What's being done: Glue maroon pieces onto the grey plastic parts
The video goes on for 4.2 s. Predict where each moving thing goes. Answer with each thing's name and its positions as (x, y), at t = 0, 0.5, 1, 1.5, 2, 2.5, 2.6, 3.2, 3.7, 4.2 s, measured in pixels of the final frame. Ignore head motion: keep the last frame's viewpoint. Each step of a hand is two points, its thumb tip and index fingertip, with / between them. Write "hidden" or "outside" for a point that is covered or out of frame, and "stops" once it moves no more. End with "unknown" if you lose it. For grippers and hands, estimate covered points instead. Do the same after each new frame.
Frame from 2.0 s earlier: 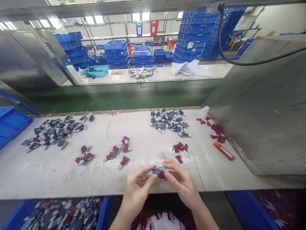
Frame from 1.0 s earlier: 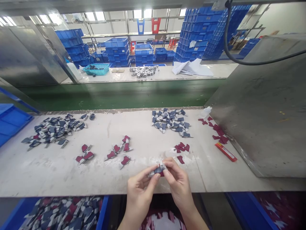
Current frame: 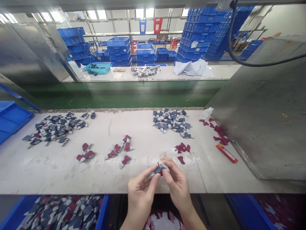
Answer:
grey plastic part with maroon piece: (159, 169) (158, 166) (159, 173) (155, 171) (152, 169) (139, 154) (136, 151) (135, 150) stops
clear plastic glue bottle: (169, 154) (169, 154) (169, 154) (169, 154) (169, 154) (169, 154) (169, 154) (179, 174) (196, 180) (179, 171)
grey plastic part: hidden hidden hidden hidden hidden hidden hidden (158, 125) (162, 146) (150, 163)
left hand: (161, 174)/(159, 166) (158, 170)/(157, 164) (158, 175)/(160, 167) (155, 172)/(158, 169) (156, 170)/(154, 166) (140, 155)/(138, 153) (137, 152)/(135, 150) (158, 129)/(160, 123) (165, 150)/(164, 146) (149, 165)/(149, 162)
right hand: (163, 168)/(158, 166) (159, 167)/(157, 163) (160, 176)/(159, 170) (158, 172)/(158, 174) (160, 173)/(156, 175) (164, 164)/(163, 164) (168, 162)/(168, 159) (169, 168)/(175, 166) (186, 175)/(188, 167) (170, 168)/(172, 164)

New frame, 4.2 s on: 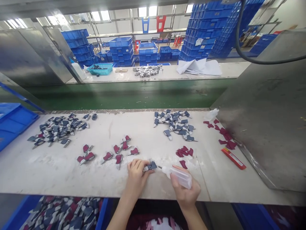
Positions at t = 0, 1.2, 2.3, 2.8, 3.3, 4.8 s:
clear plastic glue bottle: (180, 177) (175, 173) (168, 172) (171, 172) (204, 163) (207, 163)
maroon piece: (183, 164) (183, 164) (183, 164) (183, 164) (183, 164) (162, 165)
left hand: (150, 169)/(150, 166) (151, 169)/(149, 167) (152, 170)/(149, 167) (152, 170)/(150, 167) (151, 168)/(149, 166) (156, 171)/(152, 162)
right hand: (171, 173)/(173, 169) (169, 170)/(169, 167) (162, 169)/(163, 166) (166, 169)/(165, 169) (196, 161)/(213, 166) (164, 167)/(164, 165)

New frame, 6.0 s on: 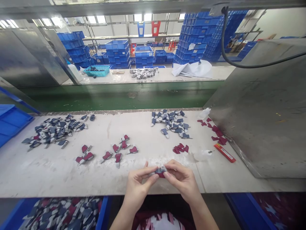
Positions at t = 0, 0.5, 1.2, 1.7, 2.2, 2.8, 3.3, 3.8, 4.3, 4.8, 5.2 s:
clear plastic glue bottle: (201, 156) (201, 156) (201, 156) (201, 156) (201, 156) (201, 156) (201, 156) (200, 158) (180, 171) (174, 169) (174, 168)
grey plastic part: (160, 170) (161, 170) (159, 166) (158, 173) (160, 173) (140, 149) (134, 144) (128, 140) stops
maroon piece: (161, 175) (163, 175) (159, 170) (160, 172) (161, 170) (141, 150) (134, 145) (128, 140) stops
grey plastic part: (164, 132) (164, 132) (164, 132) (164, 132) (164, 132) (164, 132) (166, 131) (163, 150) (153, 161) stops
left hand: (160, 175)/(159, 168) (162, 175)/(159, 168) (155, 174)/(159, 165) (157, 173)/(159, 168) (160, 172)/(160, 168) (138, 149)/(140, 149) (161, 132)/(164, 134) (161, 152)/(163, 151) (149, 165)/(151, 162) stops
right hand: (164, 173)/(161, 167) (165, 170)/(162, 167) (161, 167)/(158, 163) (162, 170)/(160, 173) (162, 171)/(164, 172) (178, 166)/(174, 167) (189, 159)/(191, 154) (192, 165)/(200, 158) (172, 169)/(173, 163) (166, 166)/(166, 161) (166, 166)/(166, 161)

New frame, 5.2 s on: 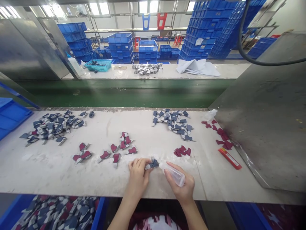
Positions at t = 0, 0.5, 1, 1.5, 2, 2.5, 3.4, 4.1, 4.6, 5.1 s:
clear plastic glue bottle: (175, 175) (177, 176) (176, 178) (170, 175) (174, 176) (213, 162) (209, 160) stops
grey plastic part: (153, 164) (153, 164) (152, 164) (152, 164) (153, 164) (152, 164) (152, 164) (155, 164) (154, 166) (160, 174)
maroon piece: hidden hidden hidden hidden hidden hidden hidden (157, 165) (157, 166) (161, 177)
left hand: (148, 167)/(151, 165) (148, 167)/(151, 165) (149, 167)/(152, 164) (149, 167)/(152, 165) (148, 167)/(152, 165) (149, 166)/(151, 164) (149, 166)/(150, 164) (155, 169)/(154, 164) (155, 169)/(153, 165) (161, 178)/(159, 171)
right hand: (166, 170)/(166, 164) (169, 170)/(168, 165) (168, 172)/(167, 168) (163, 172)/(162, 166) (166, 172)/(164, 168) (202, 162)/(218, 164) (175, 150)/(173, 149) (159, 165)/(159, 166) (159, 168)/(158, 167) (163, 175)/(159, 170)

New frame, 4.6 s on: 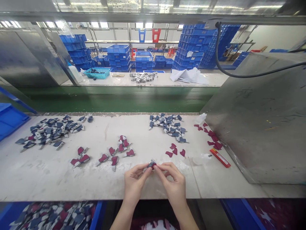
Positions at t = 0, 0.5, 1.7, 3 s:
grey plastic part: (152, 165) (156, 171) (166, 193) outside
maroon piece: (154, 165) (158, 175) (168, 190) hidden
left hand: (152, 168)/(150, 165) (158, 175)/(156, 170) (163, 195)/(162, 183) outside
right hand: (156, 168)/(155, 167) (160, 173)/(156, 169) (167, 198)/(172, 182) outside

